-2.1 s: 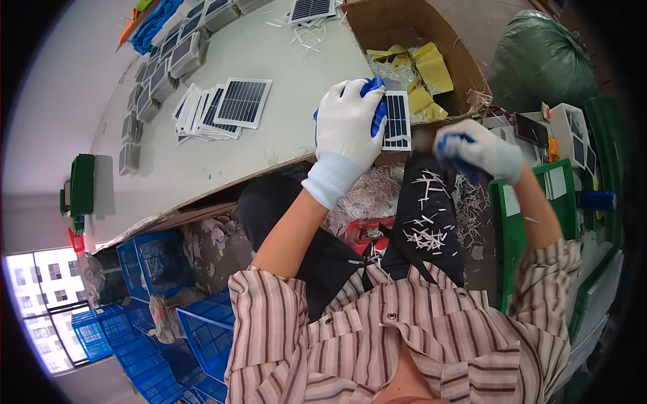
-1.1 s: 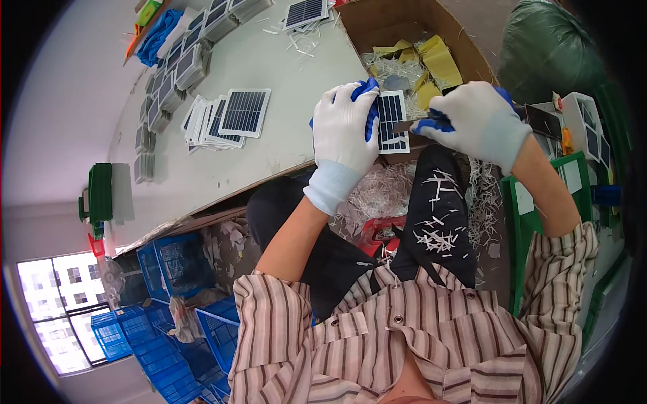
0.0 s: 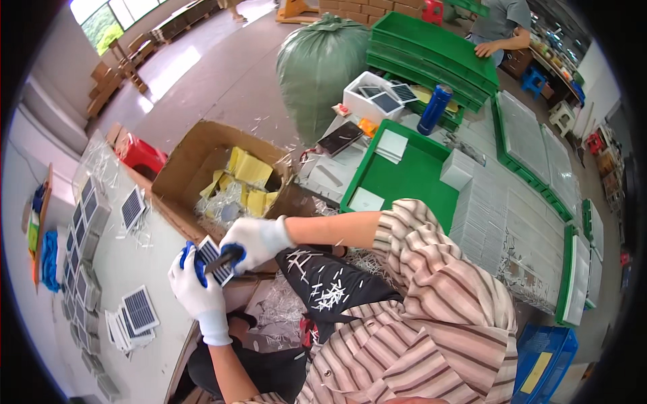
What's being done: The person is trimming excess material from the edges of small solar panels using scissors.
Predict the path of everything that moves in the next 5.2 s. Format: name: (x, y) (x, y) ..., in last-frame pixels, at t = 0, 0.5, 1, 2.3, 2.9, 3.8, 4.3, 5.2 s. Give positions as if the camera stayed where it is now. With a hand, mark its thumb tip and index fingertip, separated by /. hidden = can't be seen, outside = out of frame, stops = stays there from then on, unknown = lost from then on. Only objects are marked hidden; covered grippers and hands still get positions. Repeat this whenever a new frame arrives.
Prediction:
dark-handled trimming knife: (221, 261) (242, 219) (252, 249) (242, 247) (247, 250) (215, 228) (266, 243) (290, 206)
small white-bordered solar panel: (212, 263) (212, 265) (214, 263) (210, 264) (217, 266) (219, 265) (217, 267) (252, 240)
left hand: (201, 272)/(193, 252) (216, 263)/(198, 243) (215, 264)/(200, 244) (212, 269)/(195, 253) (209, 267)/(203, 248) (220, 265)/(196, 247) (214, 269)/(202, 250) (261, 270)/(246, 249)
right hand: (241, 272)/(235, 260) (244, 241)/(244, 235) (249, 272)/(247, 267) (238, 270)/(234, 266) (243, 278)/(239, 272) (224, 241)/(214, 249) (256, 271)/(246, 263) (278, 234)/(267, 226)

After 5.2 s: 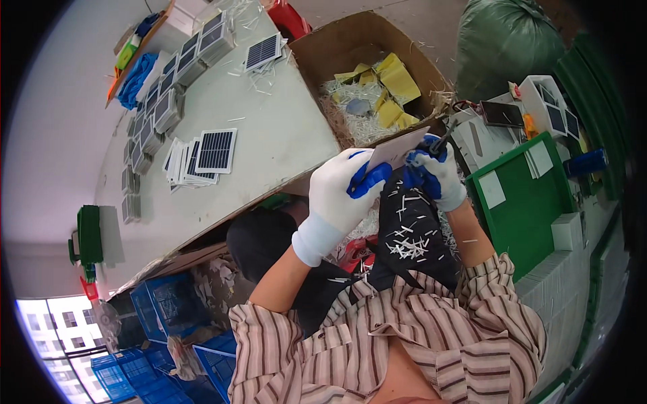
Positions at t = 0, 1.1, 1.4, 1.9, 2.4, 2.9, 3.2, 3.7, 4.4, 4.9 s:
dark-handled trimming knife: (441, 142) (468, 197) (455, 216) (516, 197) (503, 179) (431, 212) (413, 201) (373, 155) (353, 195) (368, 165)
small white-bordered solar panel: (396, 149) (433, 186) (422, 188) (482, 190) (490, 192) stops
small white-bordered solar panel: (215, 151) (215, 151) (215, 151) (215, 151) (215, 151) (226, 144) (222, 146) (330, 141) (335, 140) (339, 140)
left hand: (381, 183)/(382, 153) (410, 207)/(409, 167) (432, 200)/(394, 151) (379, 188)/(396, 183) (366, 233)/(371, 211) (237, 148)/(214, 132) (232, 142)/(223, 118) (327, 144)/(319, 116) stops
right hand: (413, 158)/(407, 144) (437, 203)/(442, 184) (435, 212)/(441, 197) (495, 203)/(501, 201) (495, 187)/(504, 181) (432, 212)/(424, 218) (408, 210)/(404, 215) (352, 165)/(359, 167) (342, 206)/(342, 197) (344, 175)/(345, 173)

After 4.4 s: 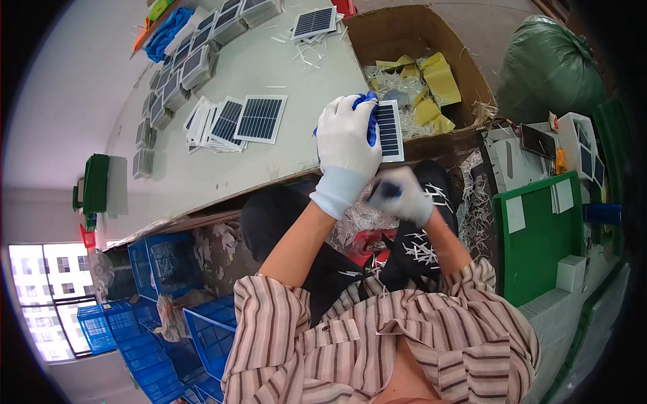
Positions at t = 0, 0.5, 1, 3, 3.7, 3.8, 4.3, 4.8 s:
dark-handled trimming knife: (385, 190) (407, 163) (411, 154) (402, 159) (402, 148) (402, 153) (404, 159) (404, 135)
left hand: (372, 129)/(372, 102) (374, 129)/(373, 104) (374, 126)/(374, 103) (368, 127)/(367, 102) (368, 130)/(369, 107) (369, 130)/(370, 107) (371, 129)/(367, 101) (364, 132)/(355, 101)
right hand: (372, 199)/(374, 190) (381, 168)/(382, 166) (386, 162)/(387, 159) (385, 166)/(392, 147) (379, 163)/(379, 157) (376, 167)/(377, 160) (378, 170)/(386, 153) (383, 140)/(380, 131)

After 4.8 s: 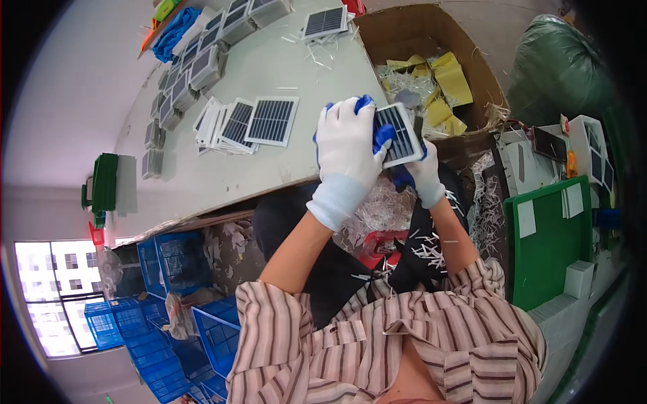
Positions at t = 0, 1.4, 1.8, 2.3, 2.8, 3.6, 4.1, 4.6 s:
dark-handled trimming knife: (419, 136) (495, 155) (555, 196) (550, 211) (446, 166) (424, 143) (422, 141) (407, 191)
small white-bordered solar panel: (394, 135) (460, 138) (536, 186) (536, 225) (530, 221) stops
small white-bordered solar panel: (272, 121) (282, 116) (342, 120) (350, 122) (397, 139) (409, 134) (404, 139) (404, 141)
left hand: (378, 133)/(370, 101) (327, 119)/(312, 92) (337, 125)/(334, 95) (340, 122)/(332, 98) (379, 137)/(383, 106) (389, 132)/(392, 103) (383, 132)/(386, 105) (388, 133)/(384, 106)
right hand: (397, 141)/(394, 132) (464, 155)/(465, 145) (539, 198)/(544, 208) (543, 233)/(549, 229) (435, 179)/(438, 169) (401, 140)/(399, 131) (400, 156)/(397, 150) (386, 208)/(391, 193)

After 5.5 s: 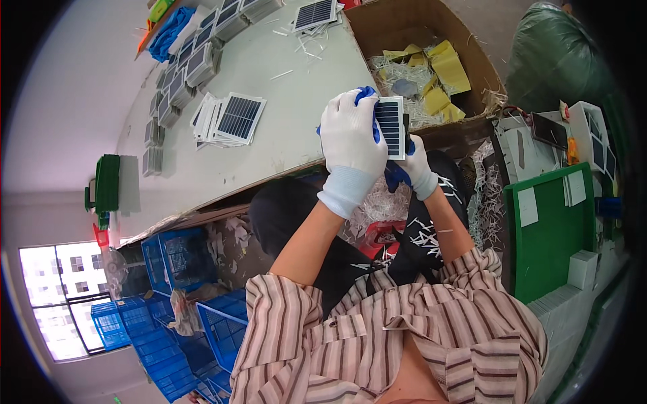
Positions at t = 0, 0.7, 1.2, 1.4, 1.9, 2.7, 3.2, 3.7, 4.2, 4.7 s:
dark-handled trimming knife: (407, 136) (410, 144) (412, 150) (372, 210) (448, 197) (542, 180) (544, 187) (419, 128) (394, 202) (394, 81)
small white-bordered solar panel: (387, 128) (390, 126) (389, 125) (386, 125) (397, 121) (506, 162) (529, 206) stops
small white-bordered solar panel: (240, 117) (240, 117) (240, 117) (240, 117) (240, 117) (253, 117) (348, 107) (405, 125) (398, 126) (403, 128)
left hand: (375, 125)/(372, 98) (387, 127)/(386, 98) (373, 120)/(373, 95) (374, 120)/(370, 94) (382, 122)/(381, 97) (261, 118)/(239, 102) (349, 134)/(357, 108) (390, 125)/(391, 97) (388, 123)/(388, 96) (388, 128)/(385, 99)
right hand: (383, 154)/(382, 150) (381, 109)/(373, 99) (386, 156)/(383, 152) (369, 209)/(366, 193) (380, 114)/(386, 105) (528, 177)/(531, 175) (539, 196)/(545, 194) (399, 140)/(399, 138) (385, 208)/(385, 194) (381, 113)/(377, 107)

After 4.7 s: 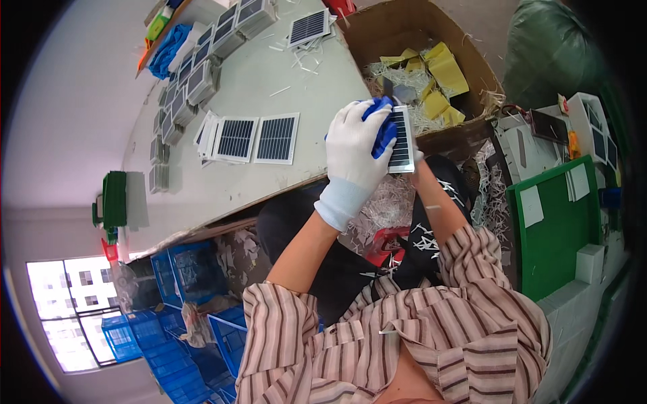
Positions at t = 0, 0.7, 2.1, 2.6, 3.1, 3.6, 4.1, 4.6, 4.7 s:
dark-handled trimming knife: (388, 90) (413, 159) (405, 170) (408, 153) (411, 137) (405, 157) (410, 141) (412, 133) (410, 111)
small white-bordered solar panel: (397, 139) (389, 136) (387, 137) (394, 132) (385, 138) (385, 134) (389, 132) stops
left hand: (384, 139)/(379, 110) (374, 131)/(371, 105) (374, 132)/(369, 106) (378, 132)/(372, 104) (376, 133)/(371, 106) (373, 128)/(372, 102) unknown
right hand: (377, 123)/(373, 117) (388, 168)/(386, 162) (379, 190)/(377, 181) (383, 119)/(380, 109) (390, 153)/(388, 149) (381, 156)/(391, 139) (387, 144)/(399, 128) (397, 131)/(405, 115) (399, 125)/(406, 104)

